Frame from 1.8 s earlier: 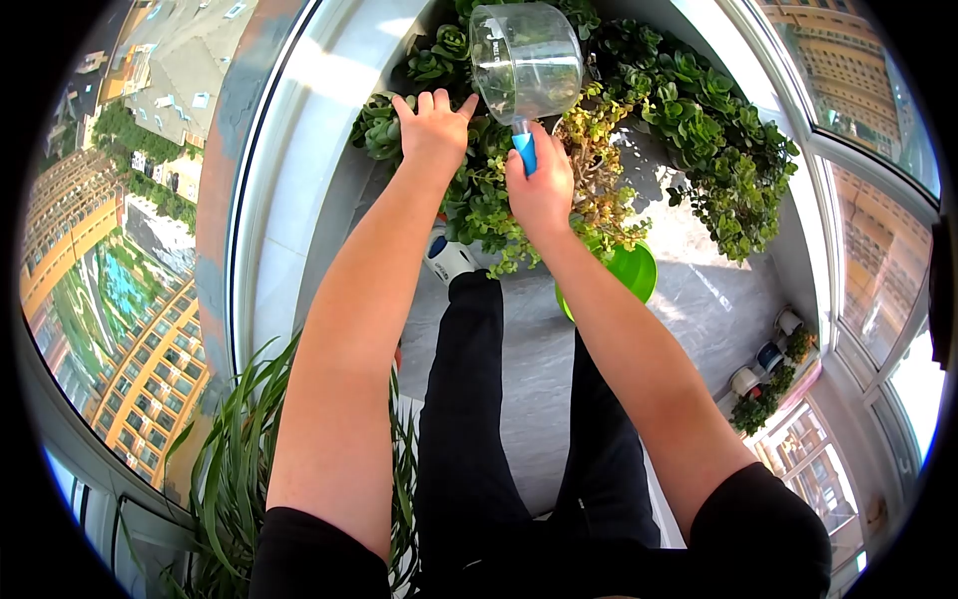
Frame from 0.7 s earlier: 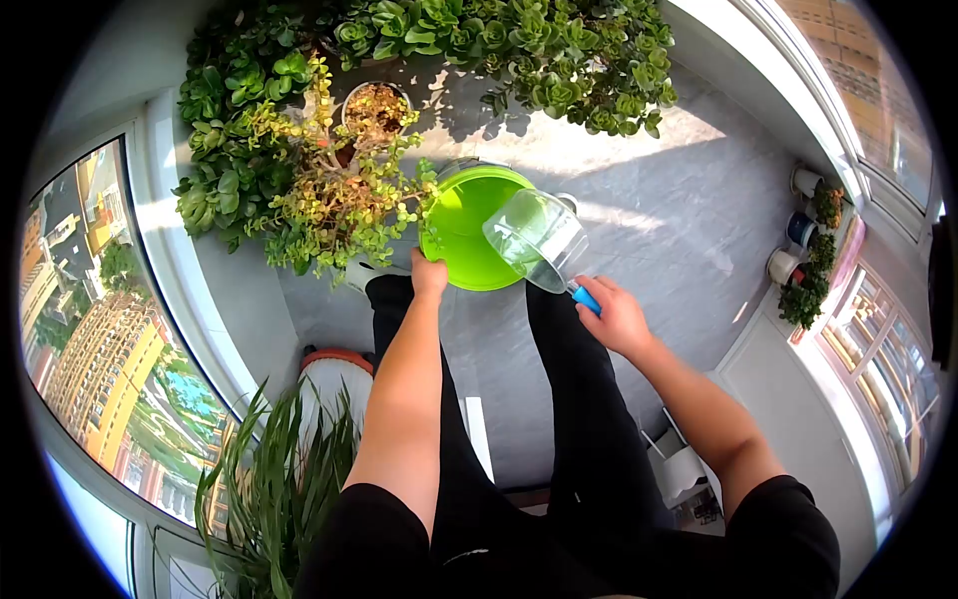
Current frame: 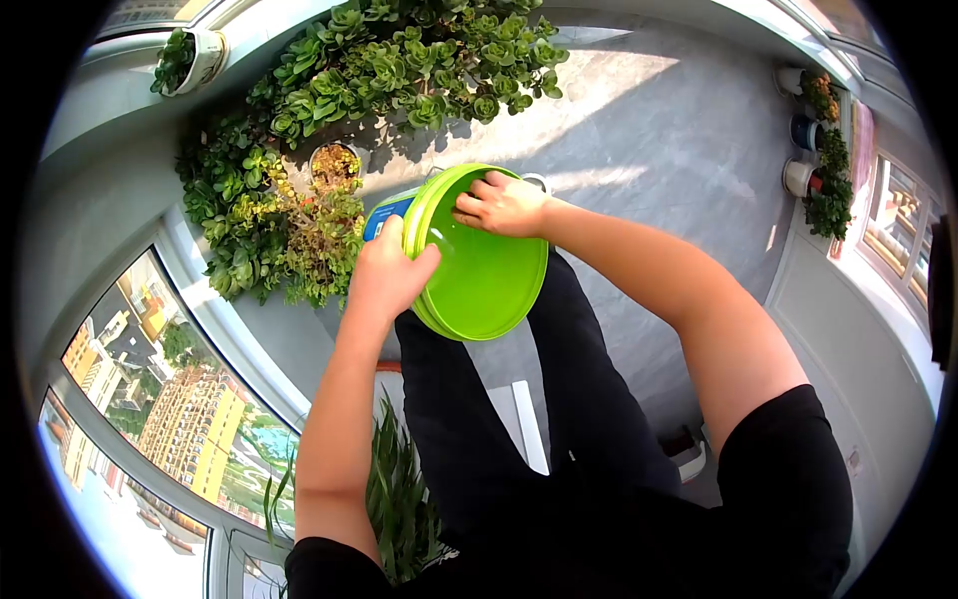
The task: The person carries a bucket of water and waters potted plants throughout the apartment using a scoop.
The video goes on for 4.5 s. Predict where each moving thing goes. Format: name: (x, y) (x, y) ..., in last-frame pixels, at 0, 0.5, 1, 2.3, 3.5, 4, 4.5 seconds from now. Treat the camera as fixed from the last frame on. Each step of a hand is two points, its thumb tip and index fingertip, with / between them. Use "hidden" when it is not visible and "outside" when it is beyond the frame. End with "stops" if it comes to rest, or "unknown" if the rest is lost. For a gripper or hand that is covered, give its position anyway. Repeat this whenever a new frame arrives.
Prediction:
clear plastic scoop with blue handle: (468, 251) (469, 263) (511, 228) (218, 155) (205, 168) (188, 200) (337, 156)
green plastic bucket with blue label: (469, 250) (473, 250) (452, 222) (435, 228) stops
left hand: (432, 245)/(407, 235) (440, 233)/(419, 230) (424, 245)/(408, 238) (245, 184)/(238, 160) (243, 195)/(243, 177) (245, 192)/(244, 175) (253, 271)/(247, 259)
right hand: (481, 217)/(466, 212) (516, 278)/(502, 266) (581, 273)/(564, 260) (243, 175)/(244, 164) (224, 182)/(220, 166) (221, 192)/(208, 182) (367, 232)/(369, 204)

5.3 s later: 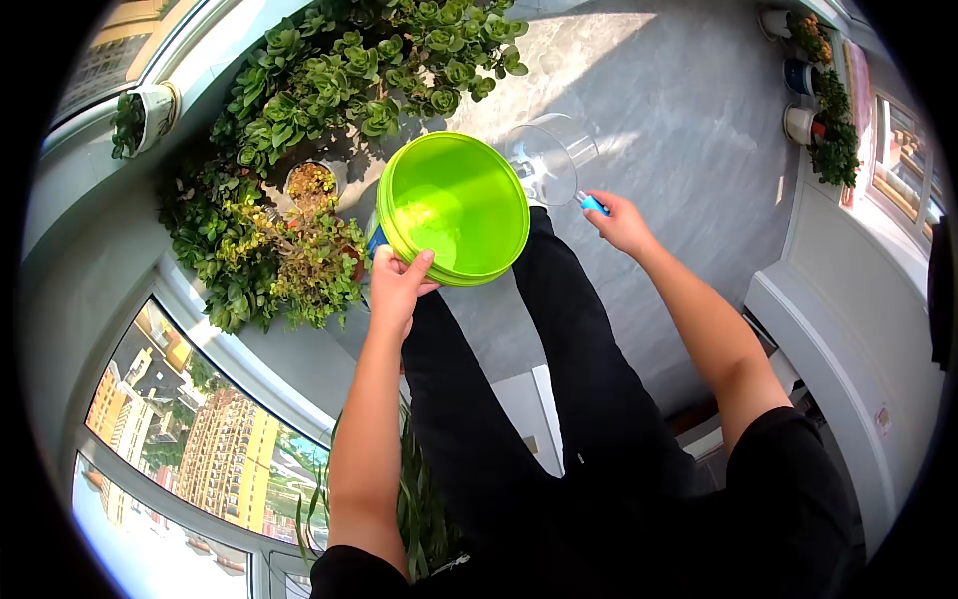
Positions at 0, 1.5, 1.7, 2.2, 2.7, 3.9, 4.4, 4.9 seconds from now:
clear plastic scoop with blue handle: (549, 162) (502, 176) (495, 179) (534, 172) (631, 109) (221, 126) (226, 121) (219, 116)
green plastic bucket with blue label: (451, 210) (471, 260) (461, 259) (467, 260) (462, 188) (442, 198) stops
left hand: (430, 245)/(414, 245) (505, 211)/(453, 227) (499, 213)/(444, 230) (428, 319)/(393, 320) (416, 235)/(409, 219) (292, 132)/(271, 120) (280, 156)/(256, 140) (284, 154)/(258, 140)
right hand: (588, 209)/(586, 194) (544, 230)/(531, 213) (538, 231)/(524, 215) (574, 233)/(560, 216) (677, 185)/(659, 165) (255, 157)/(254, 142) (257, 153)/(257, 135) (249, 150)/(250, 129)

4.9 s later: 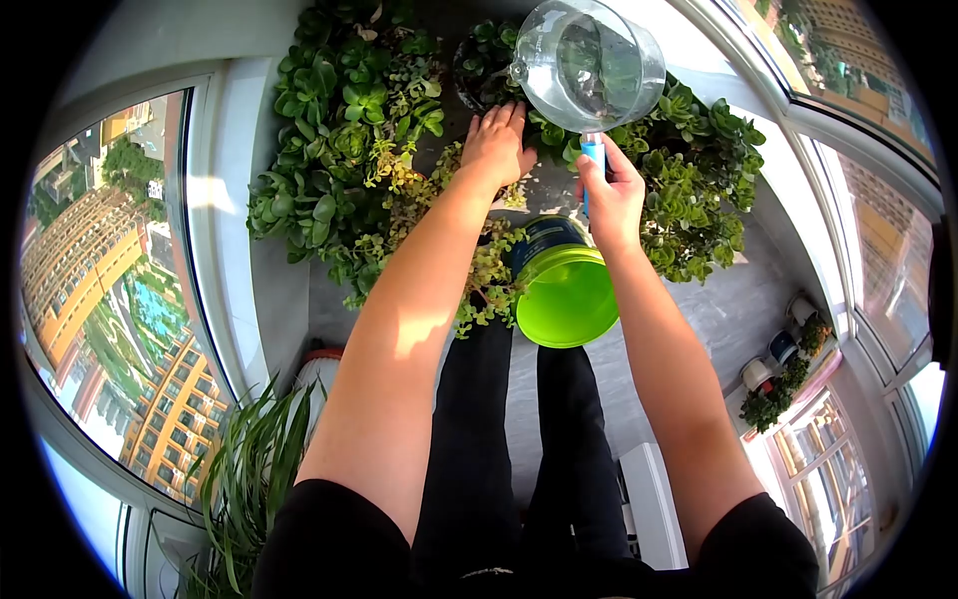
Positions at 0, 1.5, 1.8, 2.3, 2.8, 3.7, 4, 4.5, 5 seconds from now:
clear plastic scoop with blue handle: (590, 72) (776, 208) (789, 299) (755, 308) (711, 292) (682, 212) (598, 246) (543, 213) (544, 191)
left hand: (532, 146)/(518, 97) (649, 210)/(679, 179) (614, 199)/(635, 163) (621, 195)/(623, 160) (563, 166)/(590, 126) (536, 125)/(562, 117) (529, 116)/(564, 109) (538, 110)/(572, 105) (550, 115)/(575, 106)
right hand: (582, 152)/(590, 127) (743, 298)/(741, 267) (749, 363)/(751, 341) (723, 369)/(725, 347) (681, 366)/(683, 338) (645, 293)/(645, 269) (609, 320)/(607, 294) (591, 259)/(578, 243) (582, 225)/(587, 234)

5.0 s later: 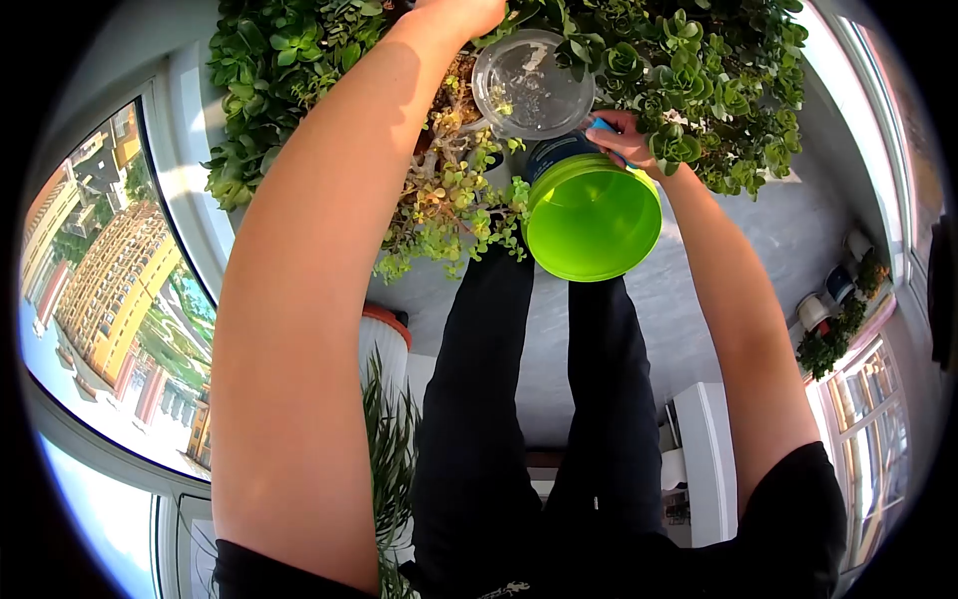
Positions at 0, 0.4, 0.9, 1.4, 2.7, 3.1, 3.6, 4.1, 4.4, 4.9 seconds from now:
clear plastic scoop with blue handle: (536, 87) (550, 71) (551, 79) (547, 53) (542, 36) (544, 30) (549, 26) (641, 99) (850, 254) (838, 197)
left hand: outside outside outside (472, 6)/outside outside outside outside outside (869, 154)/(868, 127) (764, 164)/(777, 151)
right hand: (592, 123)/(602, 135) (592, 113)/(605, 125) (610, 137)/(599, 136) (598, 118)/(588, 128) (604, 92)/(573, 96) (607, 85)/(571, 91) (606, 84)/(576, 91) (676, 238)/(647, 213) (820, 354)/(819, 323) (816, 244)/(810, 230)

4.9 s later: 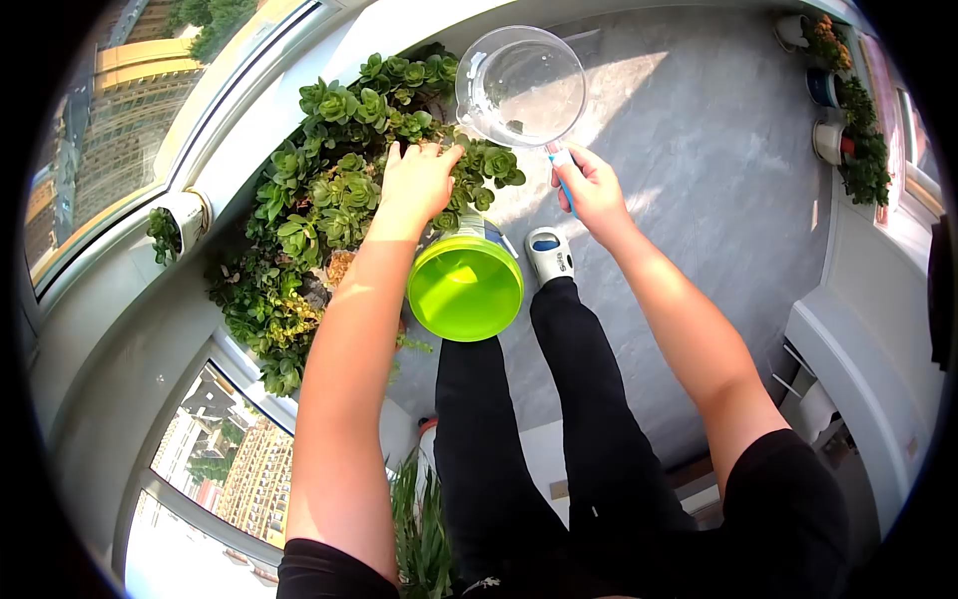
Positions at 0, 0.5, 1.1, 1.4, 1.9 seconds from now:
clear plastic scoop with blue handle: (524, 93) (460, 117) (445, 121) (436, 132) (433, 131)
left hand: (448, 174)/(458, 144) (417, 201)/(442, 173) (453, 214)/(456, 180) (450, 228)/(447, 189) (446, 220)/(443, 182)
right hand: (555, 156)/(545, 150) (484, 181)/(479, 166) (450, 194)/(458, 176) (435, 204)/(447, 185) (427, 204)/(444, 182)

